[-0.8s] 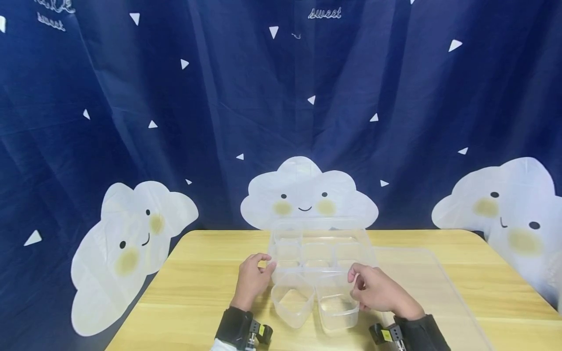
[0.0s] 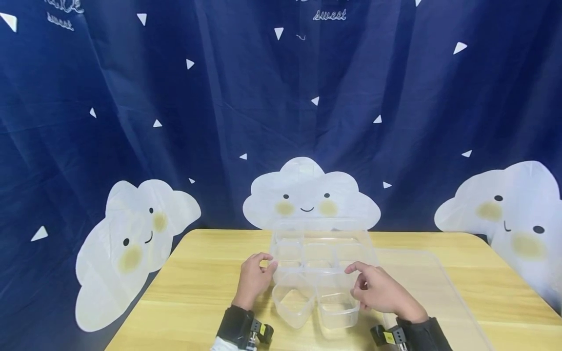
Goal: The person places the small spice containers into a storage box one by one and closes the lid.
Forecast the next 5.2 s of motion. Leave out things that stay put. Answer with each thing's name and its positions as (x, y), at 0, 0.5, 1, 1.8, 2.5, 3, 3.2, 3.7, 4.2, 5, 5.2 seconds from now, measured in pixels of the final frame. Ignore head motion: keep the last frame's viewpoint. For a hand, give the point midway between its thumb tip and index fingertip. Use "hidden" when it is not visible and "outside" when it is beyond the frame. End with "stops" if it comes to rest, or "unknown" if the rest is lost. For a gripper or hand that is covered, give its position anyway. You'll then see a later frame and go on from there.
small clear plastic spice container: (337, 304) (337, 305) (337, 306) (339, 298) (337, 291) (339, 286) (339, 282) (339, 273) (338, 263) (344, 254) (345, 251)

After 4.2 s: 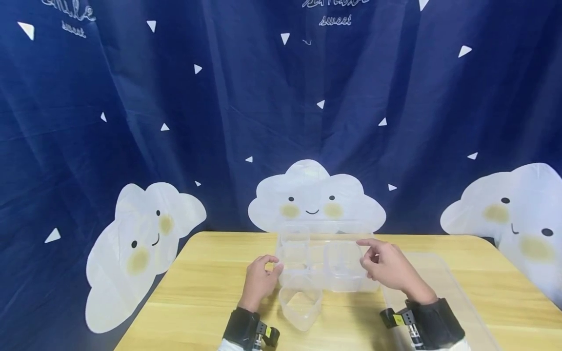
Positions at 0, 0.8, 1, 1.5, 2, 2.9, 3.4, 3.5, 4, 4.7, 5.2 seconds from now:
small clear plastic spice container: (344, 265) (350, 256) (351, 252) (353, 248) (355, 242) (358, 231) (358, 228) (358, 227) (358, 227) (357, 232) (357, 236)
right hand: (359, 251) (364, 242) (365, 239) (367, 232) (370, 229) (372, 220) (373, 218) (373, 217) (372, 217) (369, 223) (366, 227)

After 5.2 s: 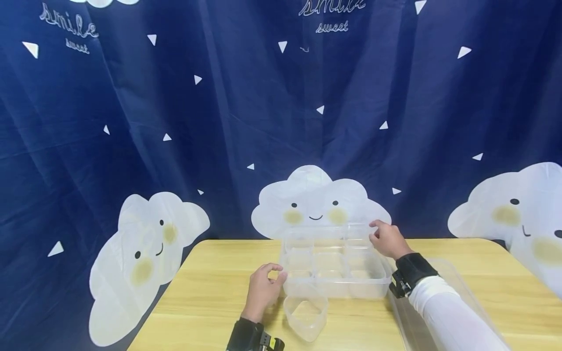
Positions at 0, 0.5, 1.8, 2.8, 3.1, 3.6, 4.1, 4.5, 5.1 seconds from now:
right hand: (370, 232) (368, 238) (369, 245) (370, 243) (370, 243) (365, 244) (354, 254) (342, 266) (322, 288)

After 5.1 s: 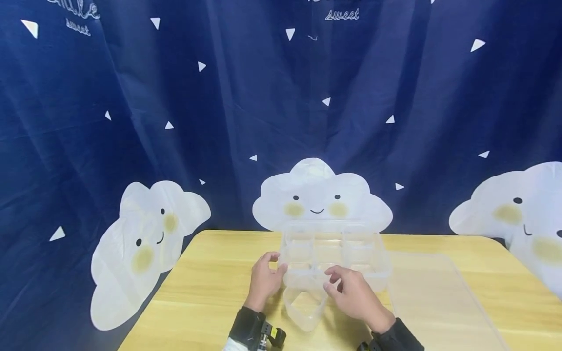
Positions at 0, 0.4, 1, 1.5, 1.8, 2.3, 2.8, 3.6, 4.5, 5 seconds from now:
small clear plastic spice container: (305, 306) (305, 306) (303, 307) (304, 307) (305, 308) (308, 307) (309, 306) (312, 304) (315, 306) (317, 306)
right hand: (323, 281) (316, 290) (317, 289) (319, 289) (320, 288) (322, 286) (324, 281) (327, 279) stops

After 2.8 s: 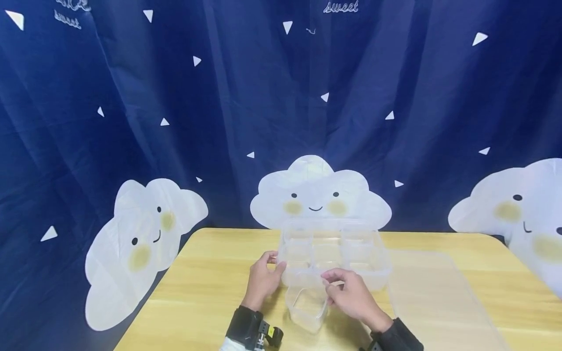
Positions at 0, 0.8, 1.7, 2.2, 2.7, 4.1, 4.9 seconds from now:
small clear plastic spice container: (307, 305) (311, 303) (314, 305) (316, 305) (319, 301) (325, 292) (331, 289)
right hand: (322, 280) (326, 278) (328, 279) (329, 279) (332, 274) (335, 267) (341, 266)

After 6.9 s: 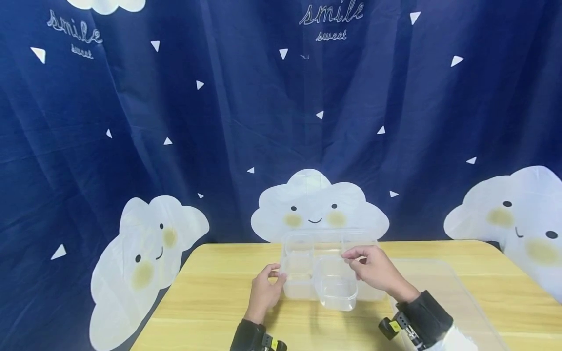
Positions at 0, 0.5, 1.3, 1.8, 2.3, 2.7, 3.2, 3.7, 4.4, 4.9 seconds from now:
small clear plastic spice container: (336, 285) (335, 279) (336, 275) (337, 272) (337, 268) (338, 264) (339, 262) (339, 259) (340, 256) (339, 254)
right hand: (343, 261) (342, 257) (343, 253) (344, 250) (345, 247) (346, 246) (348, 243) (347, 241) (348, 237) (346, 234)

